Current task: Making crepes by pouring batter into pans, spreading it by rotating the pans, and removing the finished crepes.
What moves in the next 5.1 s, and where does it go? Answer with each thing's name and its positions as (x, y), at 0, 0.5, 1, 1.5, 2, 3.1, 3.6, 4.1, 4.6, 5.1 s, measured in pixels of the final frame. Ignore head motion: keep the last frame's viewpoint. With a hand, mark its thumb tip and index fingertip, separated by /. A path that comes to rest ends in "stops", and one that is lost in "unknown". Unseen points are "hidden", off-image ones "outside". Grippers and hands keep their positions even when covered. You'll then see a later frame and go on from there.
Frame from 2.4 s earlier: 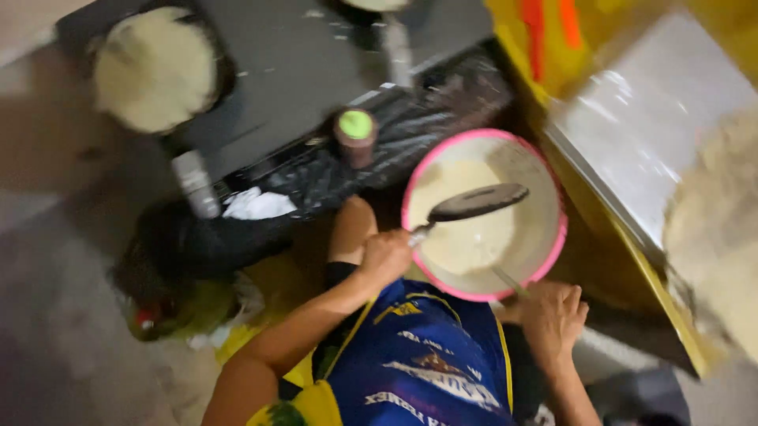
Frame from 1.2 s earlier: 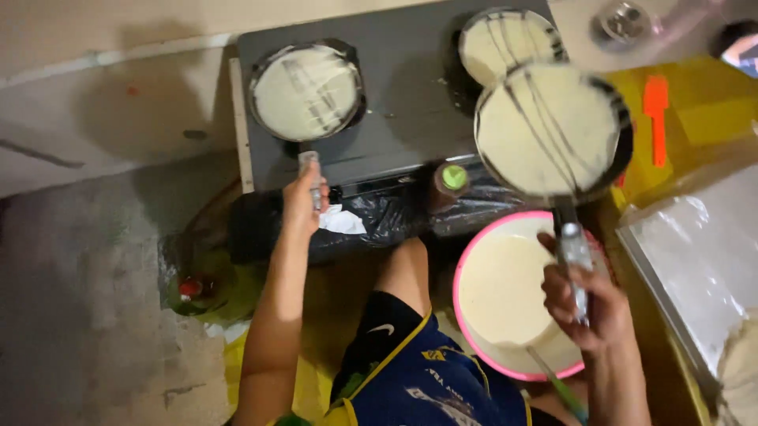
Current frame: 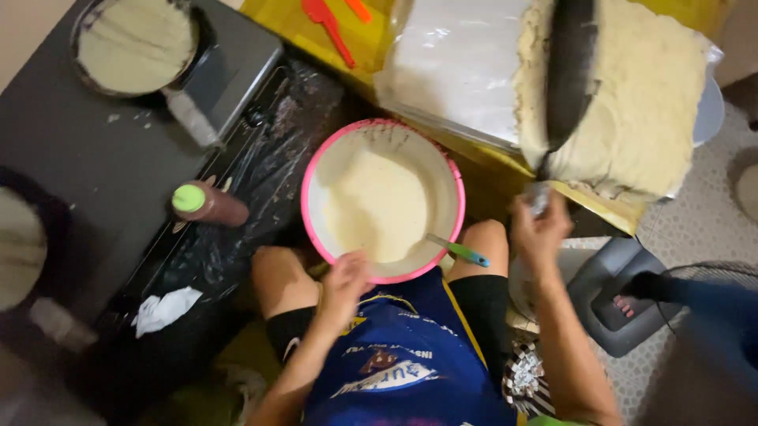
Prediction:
small black frying pan with wrapped handle: (571, 71) (34, 297) (305, 232) (401, 231) (231, 205) (344, 214) (359, 198) (336, 182) (355, 155) (394, 218)
chocolate sauce squeeze bottle with green cap: (211, 205) (211, 205) (380, 240) (454, 260) (338, 186) (201, 223) stops
metal ladle with green handle: (454, 248) (454, 248) (454, 248) (454, 248) (454, 248) (442, 220) (419, 224) (395, 186) (390, 227) (428, 220)
left hand: (363, 267)/(359, 253) (187, 359)/(192, 370) (319, 325)/(314, 335) (380, 307)/(373, 313) (277, 306)/(275, 316) (323, 286)/(309, 298) (328, 255)/(323, 270) (311, 249)/(323, 269) (360, 261)/(356, 271) (370, 257)/(359, 274)
right hand: (523, 201)/(531, 197) (229, 240)/(246, 181) (358, 260)/(375, 208) (433, 270)/(452, 232) (322, 199)/(343, 169) (487, 232)/(482, 226) (481, 248)/(474, 226) (466, 215)/(452, 196) (463, 245)/(456, 242) (478, 255)/(479, 232)

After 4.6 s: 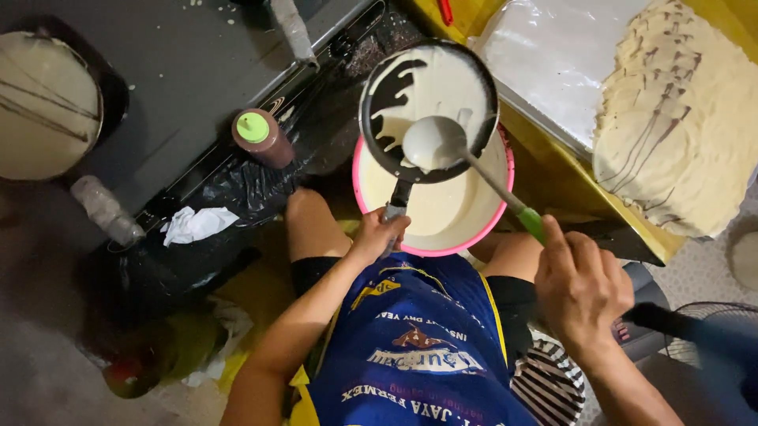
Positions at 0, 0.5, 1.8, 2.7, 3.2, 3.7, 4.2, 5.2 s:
small black frying pan with wrapped handle: (429, 111) (455, 184) (497, 161) (441, 154) (428, 147) (416, 169) outside outside
small black frying pan with wrapped handle: outside outside outside outside outside outside outside (711, 10)
metal ladle with green handle: (491, 183) (498, 193) (556, 177) (554, 203) (477, 226) (483, 232) (488, 237) (488, 237)
left hand: (409, 218)/(401, 227) (426, 216)/(407, 231) (434, 250)/(422, 251) (395, 219)/(376, 226) (372, 211)/(350, 211) (398, 233)/(389, 246) (295, 33)/(306, 54) (400, 85)/(359, 58)
right hand: (551, 220)/(545, 215) (529, 239)/(536, 218) (616, 228)/(605, 211) (581, 250)/(576, 233) (496, 246)/(491, 243) (327, 56)/(329, 66) outside/(455, 28) (689, 114)/(730, 78)

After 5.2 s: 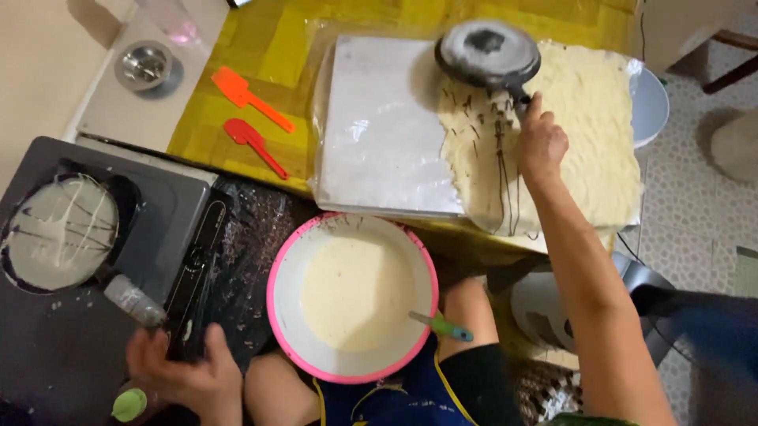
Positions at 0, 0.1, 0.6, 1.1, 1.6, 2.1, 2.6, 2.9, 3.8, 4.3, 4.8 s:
small black frying pan with wrapped handle: (487, 54) (486, 58) (416, 40) outside (160, 407) (341, 344) (240, 344) outside (285, 336) (305, 318) (276, 306)
chocolate sauce squeeze bottle with green cap: (142, 402) (142, 402) (142, 402) (190, 387) (241, 372) (397, 395) (298, 334) (150, 393) stops
metal ladle with green handle: (439, 327) (439, 327) (439, 327) (439, 327) (439, 327) (439, 327) (439, 327) (439, 327) (411, 295) (387, 325) (349, 296)
left hand: (208, 330)/(157, 336) (225, 349)/(175, 355) (333, 340)/(315, 315) outside outside outside outside outside (296, 421)/outside (296, 388)/(297, 404) (281, 381)/(296, 395)
right hand: (533, 133)/(542, 94) (529, 127)/(536, 94) (450, 134)/(472, 132) (219, 395)/(224, 359) (243, 385)/(257, 319) (386, 401)/(391, 350) (287, 347)/(297, 294) (163, 414)/(158, 361) (445, 299)/(442, 299) (451, 345)/(436, 321) (420, 328)/(398, 305)

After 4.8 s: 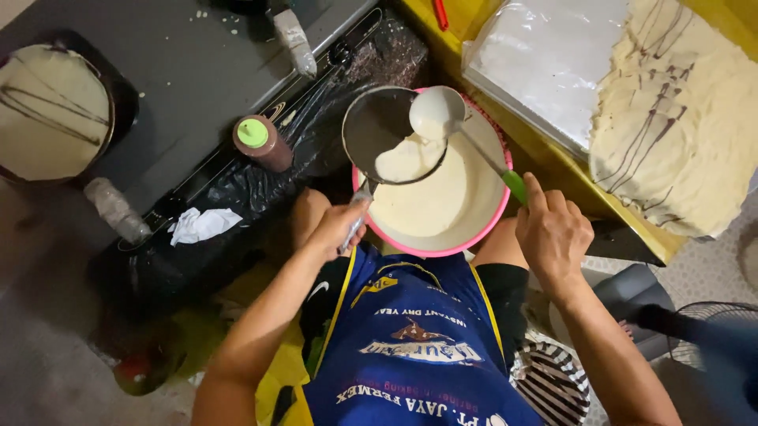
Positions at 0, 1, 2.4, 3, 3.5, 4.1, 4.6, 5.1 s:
small black frying pan with wrapped handle: (51, 112) (51, 112) (51, 112) (51, 112) (51, 112) outside (453, 38) outside
small black frying pan with wrapped handle: (394, 135) (452, 171) (463, 110) (443, 149) (403, 154) (196, 54) (65, 109) hidden
metal ladle with green handle: (483, 151) (487, 178) (489, 214) (487, 218) (493, 232) stops
left hand: (366, 201)/(367, 221) (412, 222)/(396, 239) (373, 197)/(363, 196) (357, 210)/(361, 215) (379, 215)/(372, 229) (264, 193)/(267, 196) (148, 194)/(156, 192) unknown
right hand: (528, 209)/(529, 177) (527, 228)/(528, 201) (522, 236)/(522, 224) (508, 222)/(521, 220) (337, 216)/(331, 209) (96, 120)/(94, 136) (512, 160)/(478, 145) (695, 127)/(713, 110)

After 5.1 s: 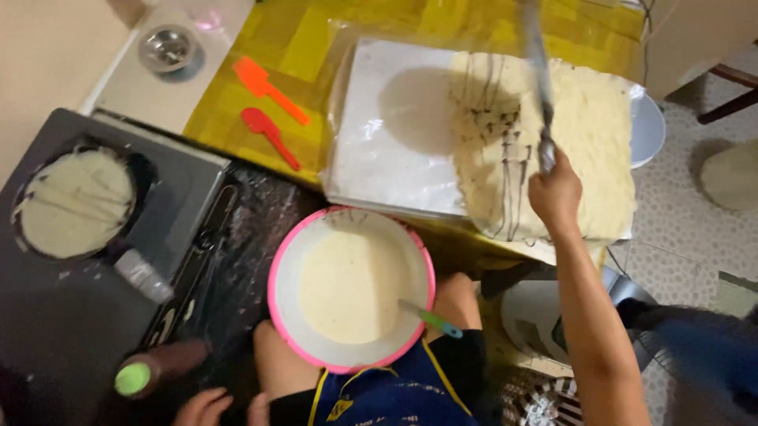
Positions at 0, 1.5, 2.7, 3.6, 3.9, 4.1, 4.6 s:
small black frying pan with wrapped handle: (535, 65) outside (342, 303) (329, 302) (335, 302) (314, 300) outside
chocolate sauce squeeze bottle with green cap: (162, 366) (178, 354) (409, 329) (362, 343) (391, 335) (379, 326) (173, 355)
right hand: (540, 179)/(548, 155) (170, 385)/(169, 329) (379, 332)/(412, 290) (337, 361)/(361, 305) (363, 352)/(389, 289) (356, 337)/(384, 287) (187, 374)/(180, 324)

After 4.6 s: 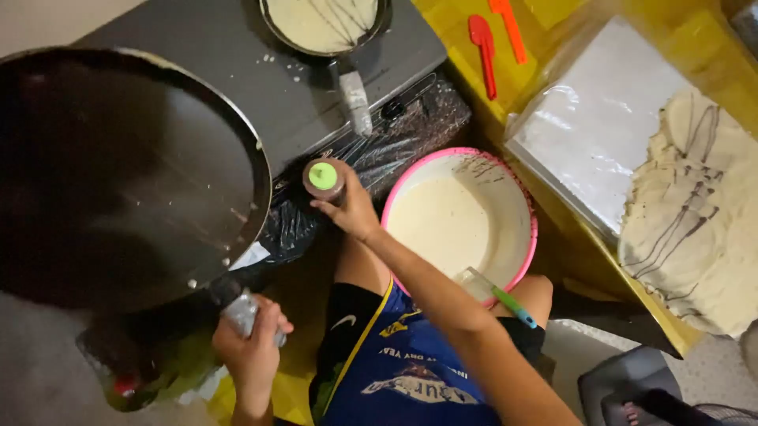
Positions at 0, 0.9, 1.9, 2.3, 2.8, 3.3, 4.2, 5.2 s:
small black frying pan with wrapped handle: (124, 180) (451, 210) (453, 195) (475, 186) (498, 232) (514, 238) (479, 228) (381, 50)
small black frying pan with wrapped handle: (322, 20) (322, 20) (322, 20) (322, 20) (322, 20) (322, 20) (322, 20) outside
metal ladle with green handle: (503, 298) (525, 274) (551, 230) (562, 261) (544, 249) (547, 249) (495, 289) (498, 304)
left hand: (275, 303)/(273, 304) (401, 274)/(373, 275) (419, 250)/(410, 271) (450, 277)/(444, 286) (458, 275)/(439, 285) (461, 305)/(447, 312) (407, 270)/(396, 263) (390, 132)/(398, 169)
right hand: (317, 206)/(337, 161) (555, 303)/(550, 292) (581, 291)/(584, 259) (608, 326)/(601, 290) (573, 308)/(576, 281) (573, 314)/(580, 283) (504, 305)/(507, 289) (444, 45)/(416, 46)

